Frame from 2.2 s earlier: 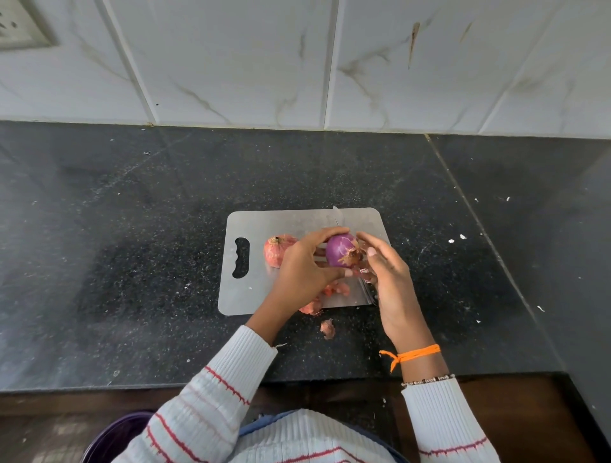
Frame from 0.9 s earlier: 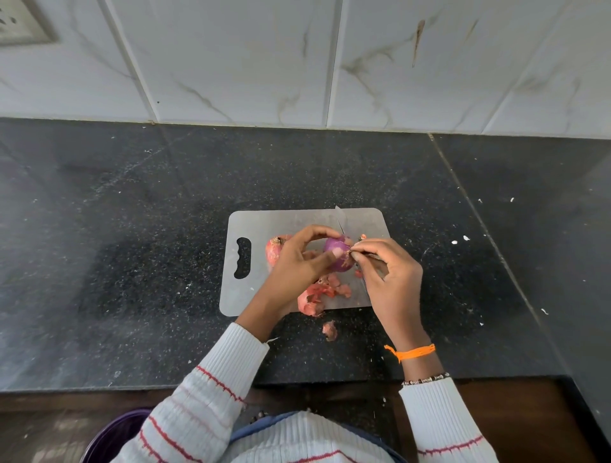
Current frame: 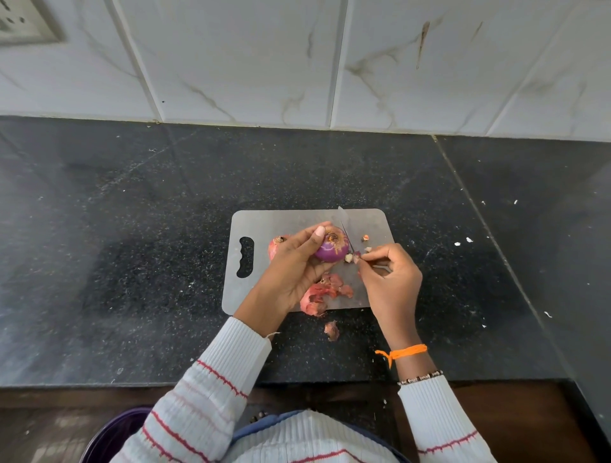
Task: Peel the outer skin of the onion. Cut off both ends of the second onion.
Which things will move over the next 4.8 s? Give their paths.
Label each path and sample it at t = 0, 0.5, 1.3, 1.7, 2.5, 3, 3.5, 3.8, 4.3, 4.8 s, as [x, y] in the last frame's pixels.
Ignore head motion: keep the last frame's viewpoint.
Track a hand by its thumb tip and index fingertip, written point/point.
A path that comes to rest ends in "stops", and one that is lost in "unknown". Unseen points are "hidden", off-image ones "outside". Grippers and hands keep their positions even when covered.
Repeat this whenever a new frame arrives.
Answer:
peeled purple onion: [331, 244] [329, 253] [348, 252] [350, 254] [345, 260] [359, 254] [370, 216] stops
onion with reddish skin: [279, 248] [279, 248] [279, 248] [279, 248] [279, 248] [279, 248] [279, 248] [279, 248] [291, 249] [292, 250]
black-handled knife: [352, 250] [352, 250] [352, 250] [352, 250] [352, 250] [352, 250] [352, 250] [352, 250] [349, 250] [381, 272]
left hand: [322, 231]/[335, 227] [338, 253]/[335, 235] [334, 245]/[337, 245] [342, 247]/[341, 239] [350, 260]/[348, 241] [341, 256]/[349, 236] [340, 257]/[354, 248] [336, 252]/[351, 245] [289, 263]/[295, 232] [287, 268]/[291, 236]
right hand: [356, 257]/[363, 259] [344, 267]/[344, 232] [367, 248]/[344, 243] [367, 247]/[343, 249] [362, 249]/[343, 250] [369, 244]/[358, 240] [366, 220]/[374, 200] [368, 228]/[368, 213] [353, 275]/[352, 257] [387, 302]/[389, 281]

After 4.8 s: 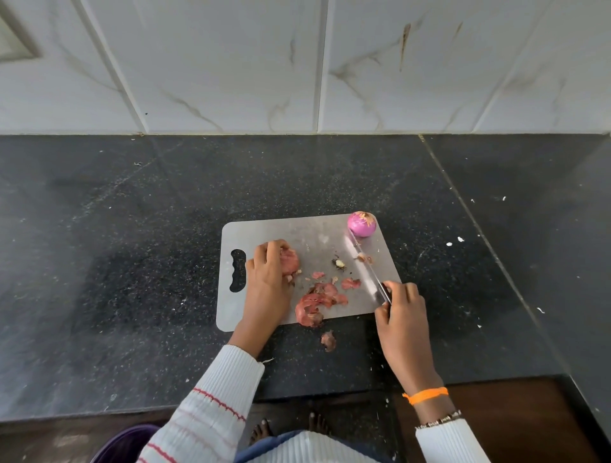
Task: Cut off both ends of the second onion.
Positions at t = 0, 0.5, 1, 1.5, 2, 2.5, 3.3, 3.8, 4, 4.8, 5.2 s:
onion with reddish skin: [284, 261] [287, 264] [277, 264] [271, 260] [283, 259] [310, 261] [315, 263] [310, 257] [312, 260] [327, 254] [328, 252]
black-handled knife: [375, 280] [340, 269] [340, 268] [340, 268] [340, 273] [385, 276] [341, 281] [326, 279] [342, 264] [359, 269] [359, 268]
bunch of onion peels: [314, 305] [314, 305] [310, 308] [301, 270] [258, 271] stops
left hand: [281, 279]/[283, 247] [285, 279]/[283, 247] [272, 283]/[273, 248] [269, 279]/[266, 244] [287, 277]/[271, 241] [310, 278]/[300, 242] [313, 281]/[309, 250] [313, 276]/[299, 235] [308, 274]/[308, 242] [329, 262]/[327, 235] [332, 260]/[327, 234]
right hand: [382, 308]/[383, 286] [332, 288]/[340, 258] [320, 296]/[306, 296] [304, 301]/[323, 273] [348, 280]/[355, 259] [404, 298]/[396, 281] [358, 308]/[352, 291] [339, 296]/[333, 287] [355, 279]/[348, 273] [363, 287]/[360, 259] [363, 287]/[360, 258]

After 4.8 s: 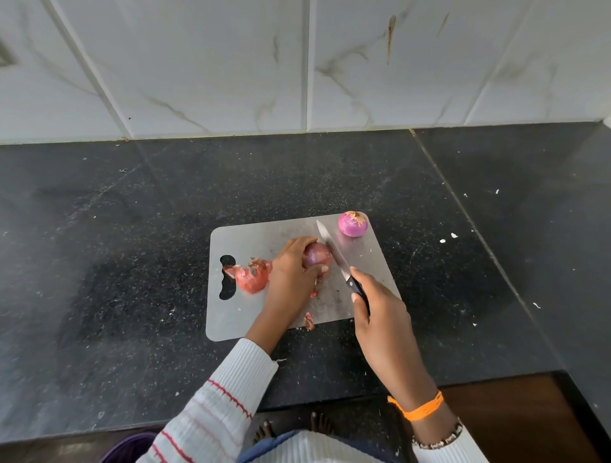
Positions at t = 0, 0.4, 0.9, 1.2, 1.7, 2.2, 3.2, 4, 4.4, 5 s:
onion with reddish skin: [317, 257] [318, 255] [317, 260] [318, 259] [319, 258] [316, 253] [319, 254] [315, 266] [314, 275] [310, 267]
black-handled knife: [347, 273] [348, 272] [354, 281] [357, 277] [347, 278] [336, 261] [342, 270] [348, 260] [342, 261] [328, 278]
left hand: [320, 264]/[317, 237] [323, 262]/[317, 236] [325, 272]/[320, 245] [324, 270]/[319, 247] [326, 268]/[322, 246] [323, 261]/[316, 240] [326, 259]/[318, 240] [323, 273]/[313, 254] [321, 289]/[307, 251] [305, 282]/[309, 249]
right hand: [354, 290]/[350, 261] [353, 290]/[350, 261] [356, 295]/[355, 278] [360, 298]/[357, 274] [351, 306]/[349, 268] [342, 296]/[341, 254] [341, 299]/[340, 263] [347, 273]/[346, 262] [345, 280]/[342, 263] [338, 311]/[332, 269]

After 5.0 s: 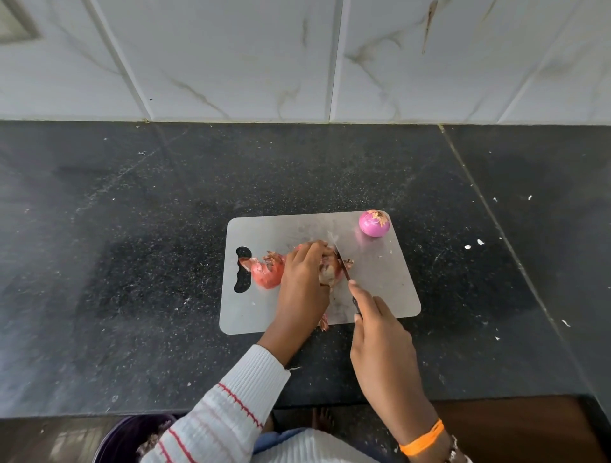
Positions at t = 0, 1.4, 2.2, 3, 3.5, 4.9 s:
onion with reddish skin: [327, 266] [330, 278] [316, 258] [321, 253] [312, 254] [315, 251]
black-handled knife: [349, 282] [354, 242] [359, 245] [363, 274] [356, 274] [338, 269]
left hand: [322, 281]/[327, 247] [340, 291]/[335, 251] [308, 241]/[329, 250] [317, 250]/[324, 232] [304, 245]/[306, 234] [304, 252]/[313, 233]
right hand: [356, 315]/[352, 271] [344, 263]/[345, 259] [354, 264]/[360, 271] [366, 297]/[366, 259] [357, 311]/[359, 265] [338, 305]/[342, 259]

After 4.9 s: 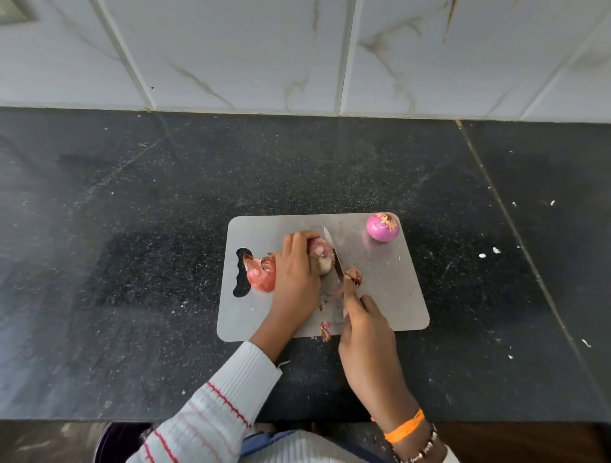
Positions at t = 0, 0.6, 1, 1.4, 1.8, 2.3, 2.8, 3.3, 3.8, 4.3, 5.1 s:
onion with reddish skin: [319, 256] [319, 255] [319, 252] [318, 248] [316, 257] [323, 276] [322, 270] [321, 268] [310, 263] [313, 269] [318, 270]
black-handled knife: [342, 277] [349, 272] [344, 269] [342, 266] [344, 258] [356, 284] [346, 282] [341, 281] [334, 280] [341, 279] [339, 294]
left hand: [307, 257]/[317, 237] [324, 250]/[319, 234] [325, 244]/[317, 231] [322, 238]/[316, 228] [319, 251]/[312, 234] [320, 283]/[316, 249] [331, 287]/[319, 253] [327, 284]/[318, 251] [317, 283]/[310, 250] [324, 277]/[309, 257] [310, 280]/[313, 244]
right hand: [340, 315]/[347, 266] [347, 311]/[355, 259] [338, 310]/[346, 253] [331, 310]/[340, 256] [347, 294]/[348, 253] [361, 309]/[361, 269] [348, 318]/[354, 263] [344, 331]/[342, 268] [348, 319]/[340, 267] [347, 307]/[345, 264] [343, 339]/[338, 279]

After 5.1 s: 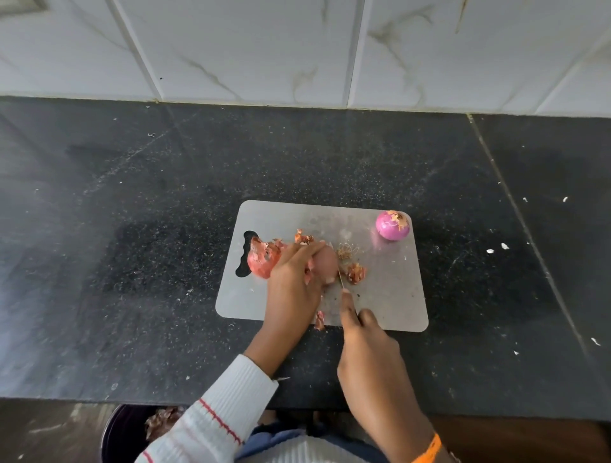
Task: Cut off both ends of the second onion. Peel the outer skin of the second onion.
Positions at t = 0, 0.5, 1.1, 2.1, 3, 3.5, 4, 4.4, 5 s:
onion with reddish skin: [323, 263] [328, 250] [337, 266] [335, 264] [329, 259] [328, 260] [346, 275] [345, 278] [338, 281]
black-handled knife: [343, 286] [365, 261] [365, 242] [374, 295] [366, 298] [367, 258] [356, 260] stops
left hand: [315, 272]/[318, 236] [317, 255]/[316, 242] [317, 254]/[344, 255] [325, 253]/[333, 255] [324, 242]/[333, 253] [314, 242]/[332, 256] [331, 250]/[349, 267] [340, 271]/[344, 251] [312, 254]/[320, 253]
right hand: [346, 332]/[342, 271] [363, 282]/[370, 246] [361, 249]/[354, 240] [379, 307]/[370, 260] [368, 314]/[364, 260] [373, 278]/[371, 254] [333, 289]/[342, 257] [331, 292]/[340, 265] [326, 295]/[331, 267]

